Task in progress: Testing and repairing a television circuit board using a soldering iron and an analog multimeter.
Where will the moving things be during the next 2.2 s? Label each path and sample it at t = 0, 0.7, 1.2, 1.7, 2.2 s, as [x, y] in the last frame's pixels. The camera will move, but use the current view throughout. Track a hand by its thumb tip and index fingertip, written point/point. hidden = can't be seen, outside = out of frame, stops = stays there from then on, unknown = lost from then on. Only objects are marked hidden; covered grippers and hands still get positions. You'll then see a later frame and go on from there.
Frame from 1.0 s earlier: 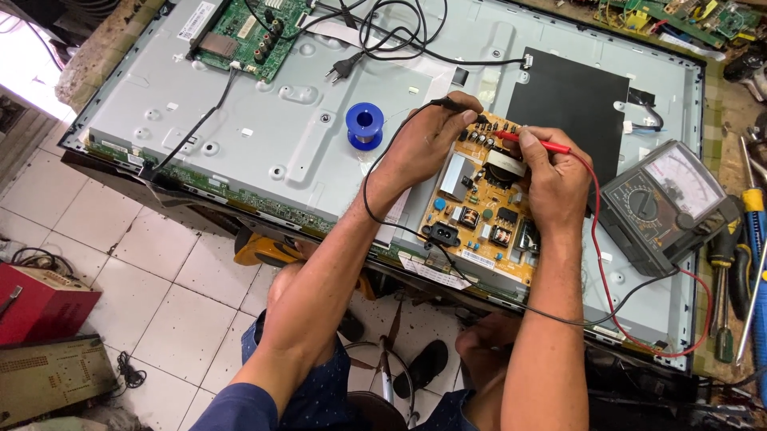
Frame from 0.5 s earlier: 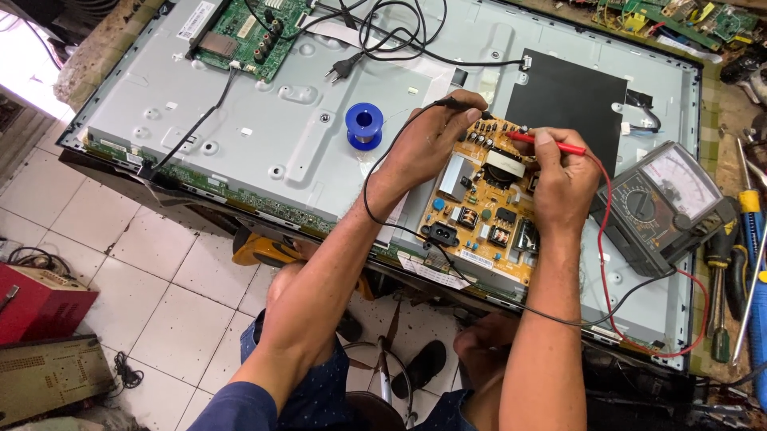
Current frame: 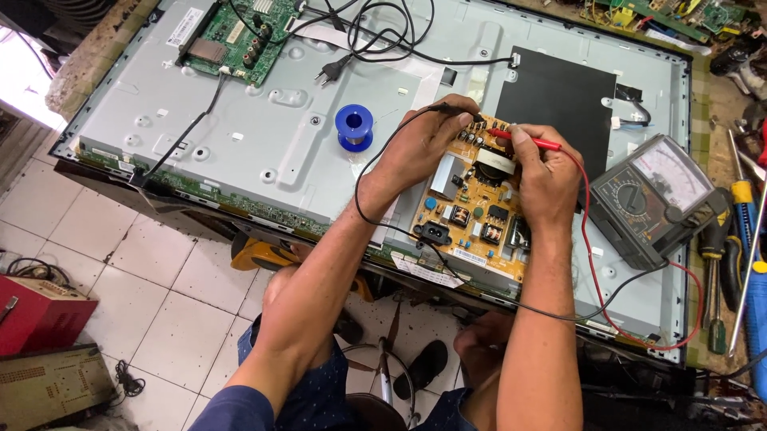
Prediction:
red multimeter probe: [525, 139] [537, 134] [536, 133] [550, 134] [560, 137]
black multimeter probe: [451, 110] [464, 118] [465, 121] [472, 125] [473, 122]
left hand: [469, 113]/[483, 108] [478, 122]/[497, 115] [479, 124]/[497, 119] [486, 127]/[504, 123] [488, 124]/[507, 117]
right hand: [517, 133]/[506, 131] [527, 128]/[526, 122] [526, 128]/[524, 123] [543, 126]/[538, 126] [550, 125]/[543, 127]

